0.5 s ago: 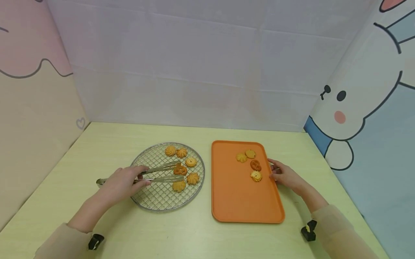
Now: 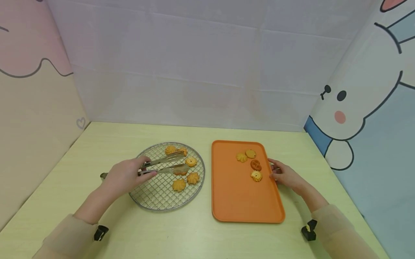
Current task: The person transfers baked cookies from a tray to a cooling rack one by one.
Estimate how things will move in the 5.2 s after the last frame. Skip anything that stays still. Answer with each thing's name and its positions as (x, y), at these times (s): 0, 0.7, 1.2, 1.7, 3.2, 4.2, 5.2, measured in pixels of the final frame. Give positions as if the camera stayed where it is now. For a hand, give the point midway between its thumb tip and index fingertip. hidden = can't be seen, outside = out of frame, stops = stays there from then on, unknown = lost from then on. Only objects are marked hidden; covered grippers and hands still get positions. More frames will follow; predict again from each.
metal tongs: (149, 168) (164, 152) (178, 147) (193, 147) (218, 149) stops
left hand: (152, 168) (167, 154) (182, 149) (196, 147) (221, 149) stops

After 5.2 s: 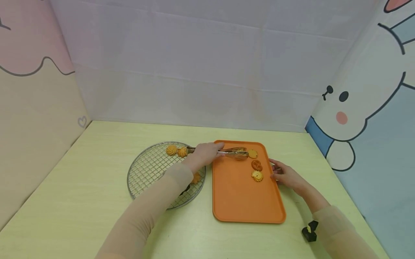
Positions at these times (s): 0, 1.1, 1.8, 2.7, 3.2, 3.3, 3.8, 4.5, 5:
metal tongs: (220, 152) (219, 152) (212, 146) (197, 140) (185, 142) (180, 142) (165, 148) (149, 159) (140, 164)
yellow flower-shaped cookie: (242, 155) (241, 154) (234, 147) (224, 138) (215, 138) (211, 138) (197, 140) (182, 152) (173, 157)
left hand: (223, 153) (221, 154) (213, 150) (199, 144) (188, 146) (184, 147) (172, 150) (155, 160) (147, 164)

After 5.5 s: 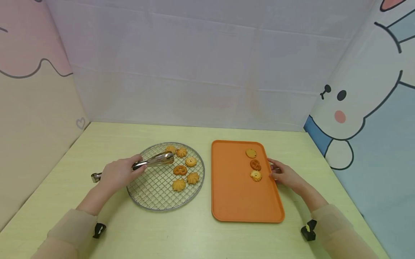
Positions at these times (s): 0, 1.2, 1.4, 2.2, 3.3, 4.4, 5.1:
metal tongs: (137, 165) (136, 164) (134, 165) (130, 161) (154, 154) (190, 148) (211, 152)
left hand: (143, 166) (142, 165) (140, 165) (136, 161) (158, 155) (192, 150) (215, 154)

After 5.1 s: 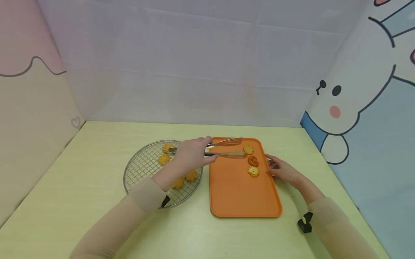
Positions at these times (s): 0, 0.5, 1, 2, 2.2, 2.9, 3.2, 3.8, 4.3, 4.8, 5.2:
metal tongs: (209, 150) (222, 158) (226, 164) (232, 165) (232, 165) (233, 165) (231, 163) (227, 158) (219, 155) (207, 152) (200, 151)
yellow ring-shaped swirl cookie: (254, 172) (254, 172) (254, 172) (254, 172) (254, 172) (254, 169) (255, 167) (253, 163) (247, 158) (237, 153) (231, 150)
left hand: (213, 151) (224, 160) (228, 166) (233, 167) (234, 167) (234, 167) (233, 165) (229, 162) (222, 160) (213, 155) (204, 154)

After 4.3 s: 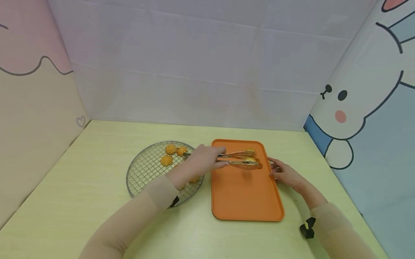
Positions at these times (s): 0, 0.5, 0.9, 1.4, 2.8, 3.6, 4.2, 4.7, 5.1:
metal tongs: (222, 158) (210, 154) (203, 153) (193, 153) (154, 156) (131, 154) (128, 155) stops
yellow ring-shaped swirl cookie: (250, 160) (240, 155) (234, 152) (225, 149) (186, 146) (163, 145) (159, 147) stops
left hand: (225, 162) (216, 157) (207, 155) (197, 155) (159, 158) (136, 154) (133, 155) stops

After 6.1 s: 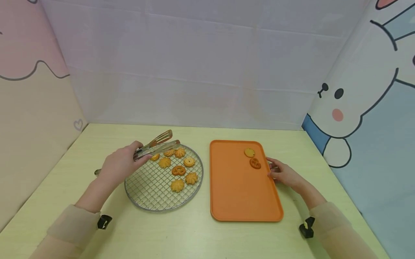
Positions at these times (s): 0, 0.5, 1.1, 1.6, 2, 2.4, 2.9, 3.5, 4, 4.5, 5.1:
metal tongs: (141, 153) (158, 154) (184, 154) (205, 154) (214, 153) (221, 155) (224, 158) (230, 161) (233, 161) stops
left hand: (146, 153) (164, 155) (190, 154) (208, 156) (217, 157) (224, 157) (226, 161) (230, 162) (234, 161) stops

